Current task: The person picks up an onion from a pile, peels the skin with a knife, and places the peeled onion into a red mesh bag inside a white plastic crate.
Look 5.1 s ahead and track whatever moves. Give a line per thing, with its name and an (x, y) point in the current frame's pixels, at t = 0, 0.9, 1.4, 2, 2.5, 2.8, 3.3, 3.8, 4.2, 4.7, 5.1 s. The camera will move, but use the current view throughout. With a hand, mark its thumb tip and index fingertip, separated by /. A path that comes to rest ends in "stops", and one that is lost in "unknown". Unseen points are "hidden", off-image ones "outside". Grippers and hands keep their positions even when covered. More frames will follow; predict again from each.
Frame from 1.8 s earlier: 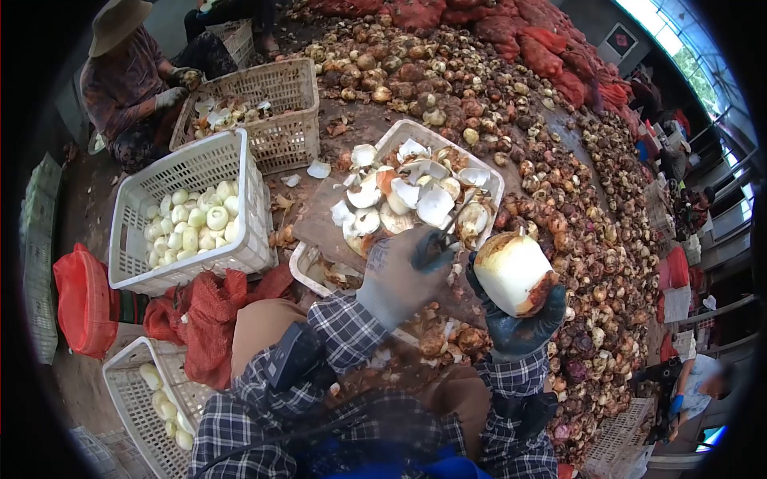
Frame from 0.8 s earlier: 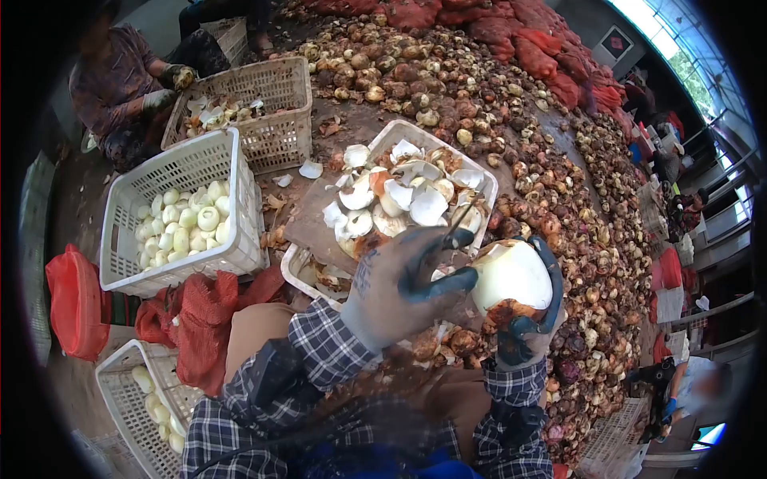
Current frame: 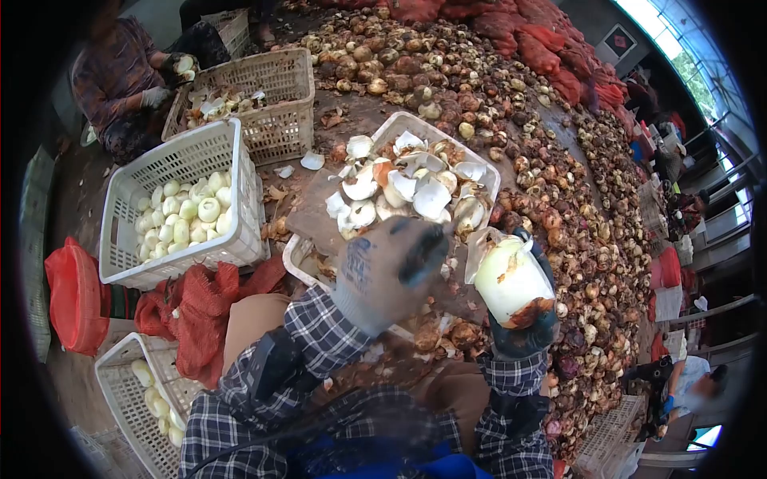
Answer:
large white onion: (514, 283) (522, 285) (487, 281) (488, 272) (479, 265) (477, 265) (491, 270) (501, 268) (503, 266) (502, 263) (494, 264)
wooden-handled knife: (429, 245) (436, 263) (424, 240) (432, 234) (430, 239) (422, 228) (430, 266) (438, 264) (434, 259) (438, 263) (412, 216)
left hand: (437, 261)/(435, 231) (442, 284)/(436, 251) (456, 264)/(444, 249) (458, 256)/(442, 253) (455, 264)/(437, 256) (442, 267)/(429, 243) (437, 276)/(434, 233) (423, 290)/(426, 245) (418, 288)/(423, 241) (415, 289)/(421, 251) (435, 263)/(428, 226)
right hand: (551, 310)/(529, 239) (545, 264)/(533, 234) (494, 255)/(467, 205) (506, 260)/(453, 210) (525, 275)/(485, 236) (519, 272)/(482, 236) (542, 288)/(492, 227) (549, 291)/(513, 226) (546, 293)/(517, 226) (545, 285)/(517, 225) (534, 289)/(508, 222)

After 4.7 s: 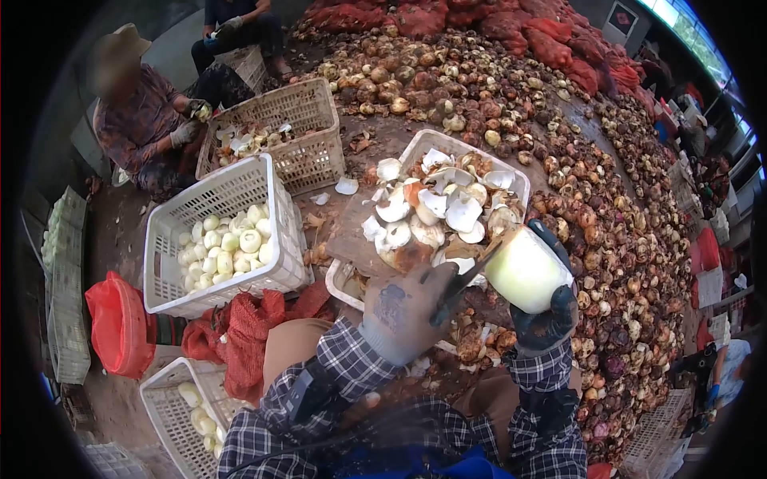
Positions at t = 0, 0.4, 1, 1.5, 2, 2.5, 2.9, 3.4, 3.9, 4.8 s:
large white onion: (527, 271) (519, 273) (527, 279) (516, 289) (495, 283) (516, 285) (482, 276) (494, 285) (502, 287) (532, 277)
wooden-handled knife: (467, 277) (437, 236) (445, 249) (434, 249) (409, 245) (433, 248) (403, 242) (411, 247) (386, 234) (447, 254)
left hand: (448, 303)/(450, 266) (461, 278)/(454, 242) (474, 278)/(463, 256) (447, 273)/(451, 257) (443, 262)/(438, 252) (439, 245)/(452, 252) (440, 263)/(429, 247) (448, 265)/(448, 266) (414, 253)/(421, 246) (486, 289)/(474, 249)
right hand: (568, 289)/(541, 231) (556, 294)/(531, 229) (585, 291)/(532, 243) (571, 306)/(516, 235) (534, 296)/(511, 251) (577, 284)/(516, 243) (538, 279)/(522, 249) (524, 301)/(500, 251) (527, 300)/(512, 250) (575, 289)/(537, 248)

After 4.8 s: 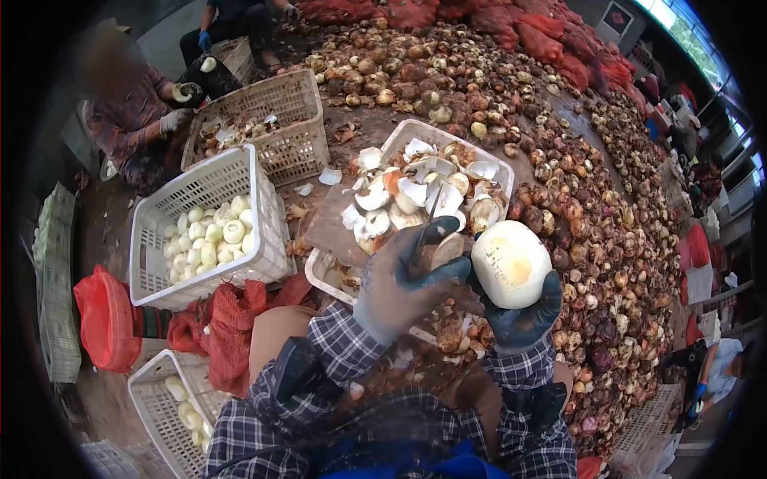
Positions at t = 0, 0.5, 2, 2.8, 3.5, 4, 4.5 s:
large white onion: (511, 265) (501, 263) (522, 337) (534, 331) (517, 307) stops
wooden-handled knife: (421, 239) (359, 235) (466, 356) (471, 365) (470, 345) (454, 323) (456, 326)
left hand: (461, 275)/(449, 235) (420, 276)/(429, 240) (437, 378)/(462, 340) (448, 380)/(472, 349) (446, 360)/(460, 308) (443, 337)/(459, 292) (434, 349)/(455, 291)
right hand: (556, 277)/(517, 236) (541, 277)/(507, 238) (491, 382)/(561, 284) (572, 364)/(544, 282) (560, 325)/(529, 285) (544, 343)/(535, 276) (543, 336)/(533, 278)

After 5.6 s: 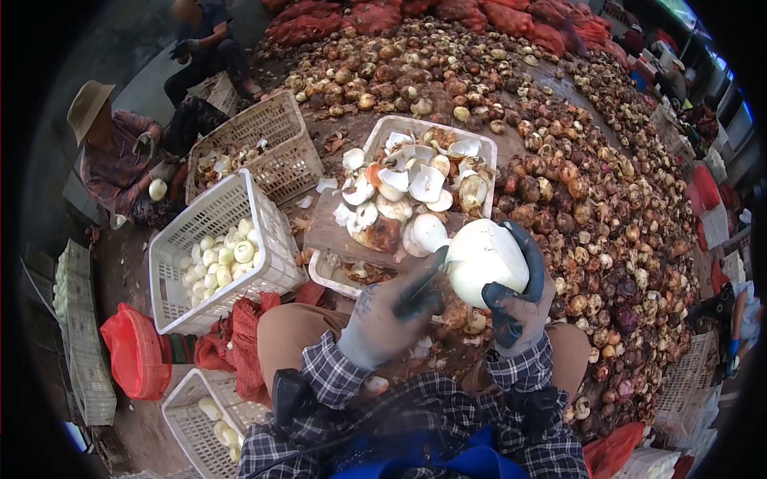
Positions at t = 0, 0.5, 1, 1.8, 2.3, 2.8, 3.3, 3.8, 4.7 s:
large white onion: (487, 263) (484, 268) (480, 272) (348, 319) (183, 437) (189, 390) (208, 392) (218, 406) (198, 424)
wooden-handled knife: (429, 280) (437, 289) (395, 262) (163, 366) (188, 403) (180, 398) (189, 409) (202, 405) (204, 421)
curved white onion layer: hidden hidden (441, 231) (156, 335) hidden hidden hidden hidden hidden
left hand: (436, 308)/(443, 249) (414, 314)/(434, 251) (414, 283)/(411, 244) (168, 355)/(174, 346) (188, 407)/(193, 386) (180, 396)/(184, 380) (193, 411)/(180, 386) (209, 409)/(188, 385) (200, 426)/(201, 399)
right hand: (490, 290)/(512, 227) (491, 291)/(504, 233) (491, 291)/(499, 234) (375, 344)/(337, 262) (178, 462)/(164, 386) (186, 394)/(184, 364) (210, 406)/(201, 364) (214, 417)/(206, 375) (202, 448)/(186, 376)

